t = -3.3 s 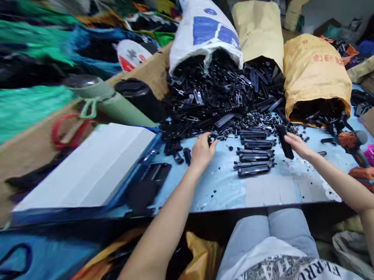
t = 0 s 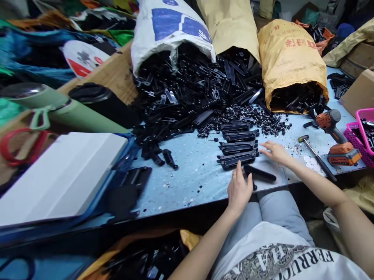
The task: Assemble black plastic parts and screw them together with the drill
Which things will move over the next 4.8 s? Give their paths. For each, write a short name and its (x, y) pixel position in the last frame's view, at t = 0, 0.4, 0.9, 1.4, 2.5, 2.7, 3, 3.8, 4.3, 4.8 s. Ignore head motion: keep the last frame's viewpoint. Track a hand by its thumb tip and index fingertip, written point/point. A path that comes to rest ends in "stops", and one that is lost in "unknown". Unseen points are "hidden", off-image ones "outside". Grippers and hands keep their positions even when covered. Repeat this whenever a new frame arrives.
long black plastic plate: (259, 173) (262, 175) (257, 173) (255, 172) (266, 167) (266, 167) (266, 167) (266, 167) (277, 168) (278, 169)
short black plastic hinge arm: (252, 184) (254, 187) (255, 188) hidden (261, 178) (261, 178) (261, 178) (263, 178) (256, 170) (256, 170)
narrow black plastic strip: hidden hidden hidden (273, 183) (284, 172) (287, 172) (287, 172) (287, 172) (284, 171) (284, 172)
left hand: (249, 173)/(241, 159) (256, 175)/(265, 169) (255, 174)/(260, 167) (268, 174)/(270, 167) (275, 142)/(276, 137) (269, 131)/(271, 130) (266, 136)/(269, 136) (254, 169)/(257, 166) (281, 177)/(277, 163) (281, 178)/(276, 166)
right hand: (260, 150)/(259, 144) (290, 104)/(288, 102) (288, 113)/(288, 114) (280, 182)/(284, 177) (288, 172)/(289, 166) (286, 142)/(286, 139) (287, 135)/(285, 133) (281, 165)/(280, 162) (285, 174)/(280, 162) (287, 175)/(281, 165)

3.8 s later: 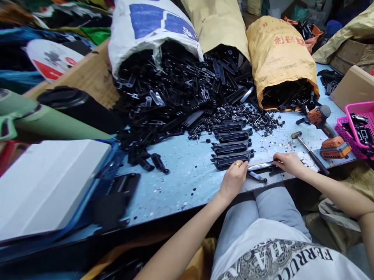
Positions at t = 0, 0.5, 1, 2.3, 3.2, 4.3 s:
long black plastic plate: (260, 166) (271, 166) (272, 167) (257, 232) (256, 184) (237, 170)
short black plastic hinge arm: (257, 177) (250, 169) (250, 169) (268, 246) hidden hidden
narrow black plastic strip: (278, 170) (278, 169) (278, 169) (279, 232) (264, 185) hidden
left hand: (248, 168)/(251, 165) (275, 175)/(270, 161) (275, 175)/(270, 164) (246, 230)/(254, 231) (256, 175)/(243, 184) (246, 170)/(240, 156)
right hand: (274, 162)/(274, 160) (278, 171)/(274, 160) (281, 172)/(274, 163) (289, 247)/(280, 217) (270, 192)/(278, 179) (312, 138)/(317, 130)

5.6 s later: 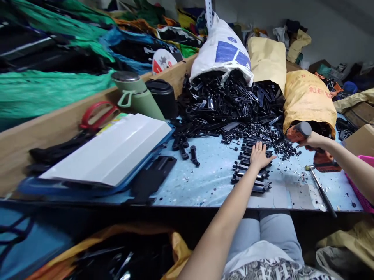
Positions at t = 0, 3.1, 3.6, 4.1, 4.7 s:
orange and grey cordless drill: (313, 144) (283, 156) (296, 136) (297, 144) (298, 154)
left hand: (276, 156)/(264, 146) (274, 174)/(266, 162) (264, 156)/(262, 147) (264, 155)/(263, 147) (270, 190)/(264, 170)
right hand: (299, 148)/(300, 145) (270, 169)/(267, 162) (283, 143)/(284, 140) unknown

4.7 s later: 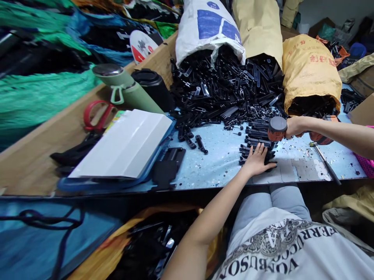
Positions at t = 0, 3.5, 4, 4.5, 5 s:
orange and grey cordless drill: (299, 129) (370, 143) (349, 144) stops
left hand: (275, 165)/(267, 148) (244, 162)/(244, 162) (254, 170)/(249, 167) (262, 175)/(261, 174) (265, 170)/(264, 169)
right hand: (290, 139)/(289, 138) (340, 140)/(347, 140) (269, 130)/(266, 128) (266, 137)/(262, 134) (277, 150)/(273, 147)

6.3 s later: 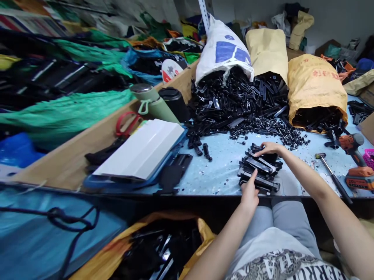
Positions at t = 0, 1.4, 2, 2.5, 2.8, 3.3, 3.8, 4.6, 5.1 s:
bunch of black plastic assemblies: (260, 170) (138, 275) hidden hidden hidden hidden hidden hidden hidden
long black plastic plate: hidden hidden hidden (234, 121) (234, 131) (279, 170) (290, 171) (291, 172) (292, 175)
short black plastic hinge arm: hidden hidden hidden hidden (215, 134) (215, 134) (219, 142) hidden hidden
left hand: (258, 169)/(256, 170) (154, 276)/outside (207, 167)/(201, 159) (227, 125)/(225, 122) (235, 136)/(232, 139) (275, 171)/(275, 169) (220, 147)/(217, 147) unknown
right hand: (256, 155)/(261, 149) (202, 260)/(205, 244) (232, 239)/(230, 227) (270, 198)/(268, 199) (270, 181)/(268, 185) (281, 162)/(277, 161) (293, 158)/(283, 159) (284, 176)/(289, 163) (289, 168)/(283, 160)

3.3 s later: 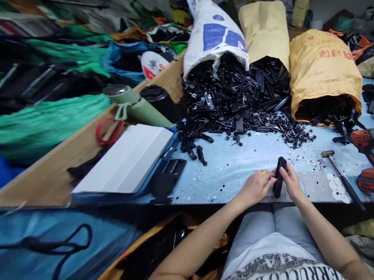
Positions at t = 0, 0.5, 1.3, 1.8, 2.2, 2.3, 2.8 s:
long black plastic plate: (279, 177) (292, 176) (292, 175) (291, 180) (288, 175) (289, 175) (295, 172)
short black plastic hinge arm: (206, 138) (212, 145) hidden hidden hidden (290, 180) (300, 178)
left hand: (275, 179)/(275, 175) (214, 150)/(211, 150) unknown
right hand: (282, 169)/(278, 165) (295, 162)/(285, 162) (287, 180)/(292, 165) (291, 176)/(284, 163) (287, 185)/(287, 167) (286, 185)/(286, 165) (295, 178)/(294, 161)

